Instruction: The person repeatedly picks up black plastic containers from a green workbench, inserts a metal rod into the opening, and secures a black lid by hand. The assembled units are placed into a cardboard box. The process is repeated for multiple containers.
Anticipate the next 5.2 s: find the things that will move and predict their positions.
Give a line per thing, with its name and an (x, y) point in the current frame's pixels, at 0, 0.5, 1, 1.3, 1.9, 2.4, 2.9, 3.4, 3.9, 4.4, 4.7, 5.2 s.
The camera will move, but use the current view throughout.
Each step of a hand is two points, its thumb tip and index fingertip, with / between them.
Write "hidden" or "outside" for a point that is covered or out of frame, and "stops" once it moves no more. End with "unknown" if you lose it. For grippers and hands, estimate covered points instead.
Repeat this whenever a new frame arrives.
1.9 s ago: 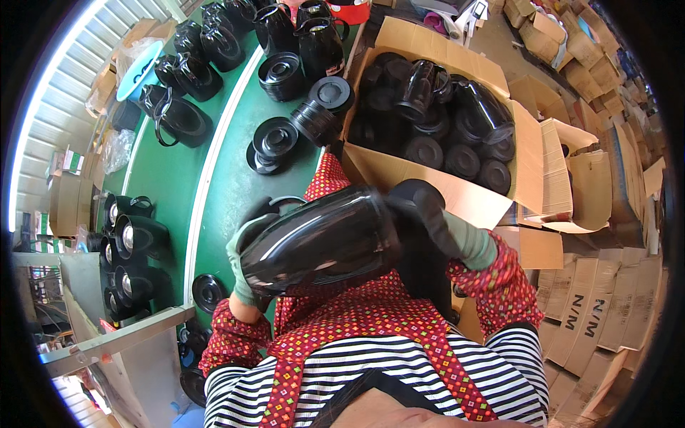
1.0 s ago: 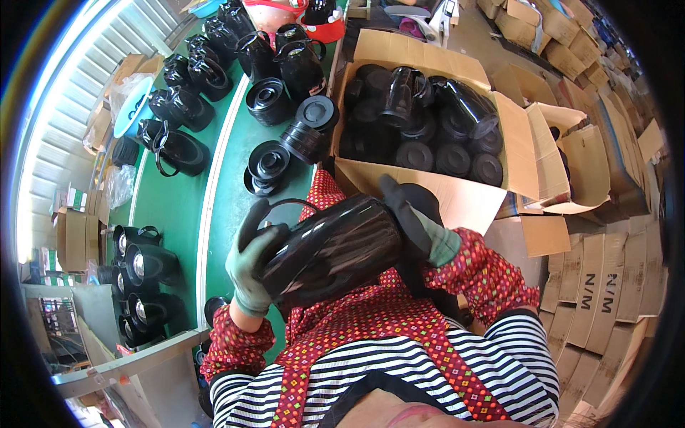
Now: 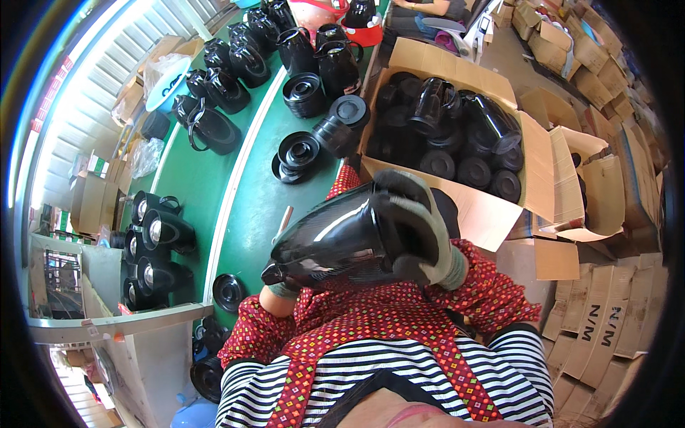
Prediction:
black plastic thermos jug: (334, 241) (390, 225) (394, 219) (411, 234) (367, 230) (399, 222) (379, 214) (361, 206) (372, 227) (384, 251) (378, 235) (381, 229)
metal T-handle socket tool: (284, 223) (284, 223) (284, 223) (284, 223) (293, 197) (379, 211) (376, 203) (374, 196) (370, 202) (368, 206) (365, 207) (385, 204)
round black screw lid: (398, 227) hidden hidden hidden (365, 206) (399, 217) hidden hidden hidden hidden (372, 223) (378, 214)
left hand: (305, 213)/(341, 209) (355, 239)/(338, 172) (388, 271)/(379, 223) (352, 301)/(346, 262) (281, 235)/(273, 207) (376, 210)/(399, 177) (433, 229)/(437, 191) (427, 242)/(436, 215) (402, 195)/(407, 148) (365, 211)/(351, 170) (353, 206)/(362, 173) (363, 205)/(372, 184)
right hand: (389, 268)/(380, 199) (408, 223)/(399, 201) (439, 199)/(413, 186) (437, 183)/(429, 182) (387, 191)/(369, 192) (361, 177)/(352, 163) (366, 193)/(347, 175) (362, 207)/(354, 184) (382, 216)/(366, 184) (362, 220)/(358, 190) (367, 215)/(372, 181) (378, 201)/(393, 173)

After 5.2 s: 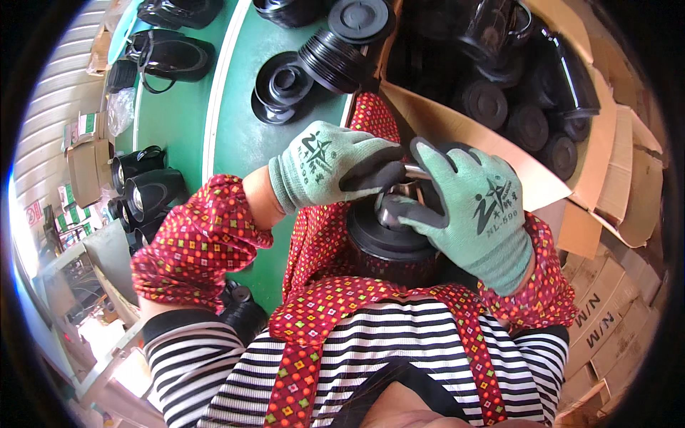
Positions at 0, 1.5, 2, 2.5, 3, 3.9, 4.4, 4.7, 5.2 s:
black plastic thermos jug: (393, 255) (152, 84) stops
black plastic thermos jug: (155, 195) (155, 195) (151, 184) (171, 172) (350, 190) (230, 208) (228, 223) (248, 212) (281, 217)
metal T-handle socket tool: (407, 177) (286, 186) stops
round black screw lid: hidden hidden hidden hidden hidden hidden (341, 83) (329, 82) (291, 114)
stack of black lids: (335, 61) (335, 61) (335, 61) (335, 61) (335, 61) (337, 53) (342, 87) (325, 85) (324, 86)
left hand: (374, 182)/(391, 150) (150, 86)/(157, 88) (168, 173)/(141, 181) (195, 197)/(177, 200) (255, 210)/(217, 163) (238, 201)/(229, 178) (230, 205)/(225, 186) (228, 213)/(224, 192) (268, 239)/(275, 205)
right hand: (396, 203)/(425, 153) (298, 189)/(289, 156) (297, 172)/(289, 149) (214, 189)/(252, 124) (403, 207)/(383, 149) (347, 75)/(352, 14) (347, 80)/(353, 50) (314, 113)/(309, 65) (285, 150)/(265, 75)

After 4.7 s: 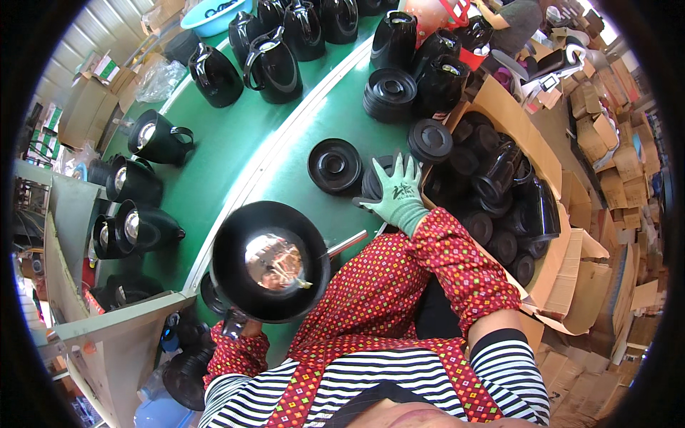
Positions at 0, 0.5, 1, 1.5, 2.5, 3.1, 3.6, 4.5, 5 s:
black plastic thermos jug: (270, 263) (321, 273) (383, 299) (383, 294) (399, 291) (394, 288) (403, 285) (422, 326) (436, 324)
metal T-handle socket tool: (342, 246) (342, 246) (342, 246) (342, 246) hidden hidden hidden (326, 248) (456, 284)
round black screw lid: (383, 180) (410, 208) (476, 342) (477, 325) (491, 328) (486, 323) (478, 308) (440, 298) (448, 301)
left hand: (261, 256)/(254, 232) (314, 296)/(321, 267) (363, 295)/(371, 276) (360, 301)/(348, 262) (365, 300)/(354, 253) (361, 296)/(363, 260) (366, 278)/(364, 238) (303, 267)/(311, 244) (472, 323)/(485, 258)
right hand: (359, 200)/(373, 158) (388, 224)/(401, 161) (451, 356)/(476, 288) (491, 313)/(471, 266) (506, 309)/(479, 259) (470, 330)/(483, 267) (485, 283)/(472, 255) (449, 296)/(446, 291) (449, 254)/(448, 234)

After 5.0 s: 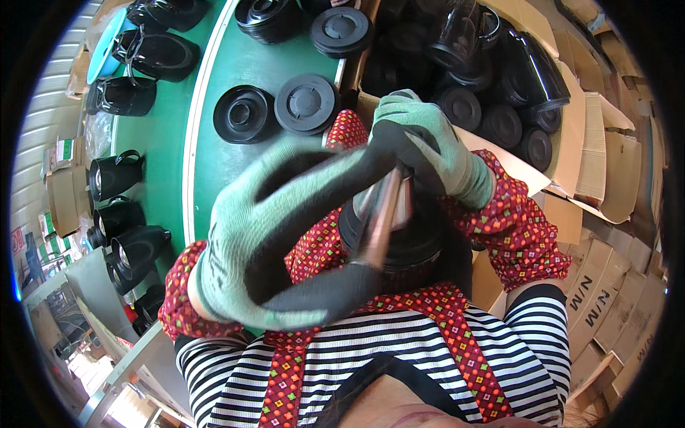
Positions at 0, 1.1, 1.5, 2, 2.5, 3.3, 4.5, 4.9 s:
metal T-handle socket tool: (383, 209) (393, 190) (382, 197) (401, 188) (391, 177) (265, 210) hidden (256, 218)
round black screw lid: (391, 230) (402, 238) (388, 230) (392, 225) (392, 225) (392, 225) (392, 225) (417, 232)
left hand: (363, 295)/(374, 171) (387, 216)/(392, 130) (351, 209)/(380, 151) (366, 187)/(400, 141) (318, 153)/(336, 119) (237, 236)/(236, 221) (231, 140)/(247, 96) (344, 176)/(407, 149)
right hand: (384, 160)/(369, 136) (390, 212)/(382, 158) (399, 216)/(403, 156) (408, 212)/(416, 158) (407, 201)/(409, 156) (485, 155)/(455, 140) (521, 204)/(522, 160) (452, 262)/(430, 208)

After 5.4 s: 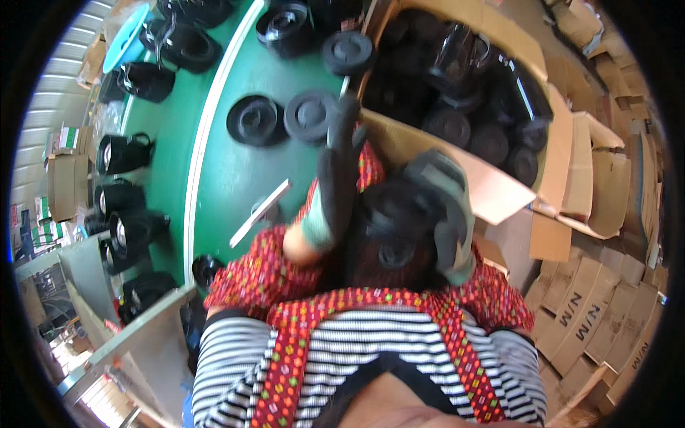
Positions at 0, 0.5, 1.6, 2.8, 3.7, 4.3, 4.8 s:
black plastic thermos jug: (394, 244) (401, 245) (396, 246) (300, 195) (279, 170) (195, 192) (286, 166)
round black screw lid: (401, 212) (409, 217) (417, 219) (292, 122) hidden hidden hidden
round black screw lid: hidden hidden hidden (266, 24) (266, 24) (298, 17) (368, 210)
left hand: (303, 151)/(343, 106) (387, 157)/(359, 108) (352, 129)/(382, 100) (239, 213)/(244, 196) (264, 179)/(269, 154) (200, 177)/(211, 148) (281, 195)/(302, 162)
right hand: (425, 216)/(416, 176) (432, 200)/(433, 152) (407, 256)/(410, 181) (289, 152)/(268, 103) (271, 162)/(251, 112) (304, 12)/(320, 18) (336, 214)/(348, 148)

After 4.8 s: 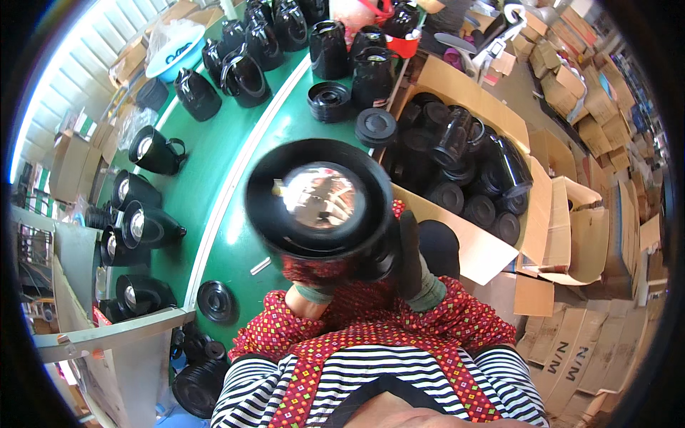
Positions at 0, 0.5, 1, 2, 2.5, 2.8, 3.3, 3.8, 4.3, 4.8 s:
black plastic thermos jug: (319, 212) (345, 255) (361, 274) (382, 279) (393, 277) (383, 275) (391, 262) (431, 266) (398, 301) (408, 279)
metal T-handle socket tool: (263, 264) (263, 264) (263, 264) (263, 264) (263, 264) (263, 264) (263, 264) (263, 264) (291, 248) (420, 200)
round black screw lid: (393, 248) (452, 238) (429, 268) (460, 293) (467, 282) (456, 281) (463, 267) (484, 241) (392, 263) (407, 264)
left hand: (318, 232)/(338, 209) (319, 257)/(335, 236) (304, 264)/(330, 240) (342, 284)/(342, 250) (337, 274)/(346, 241) (347, 279)/(347, 243) (324, 237)/(355, 229) (399, 306)/(410, 279) (274, 269)/(276, 240) (390, 262)/(402, 205)
right hand: (372, 247)/(383, 200) (457, 258)/(452, 198) (423, 312)/(422, 229) (484, 299)/(454, 218) (472, 276)/(459, 222) (475, 246)/(438, 209) (482, 251)/(456, 216) (465, 278)/(485, 219) (392, 278)/(392, 256) (396, 216)/(387, 192)

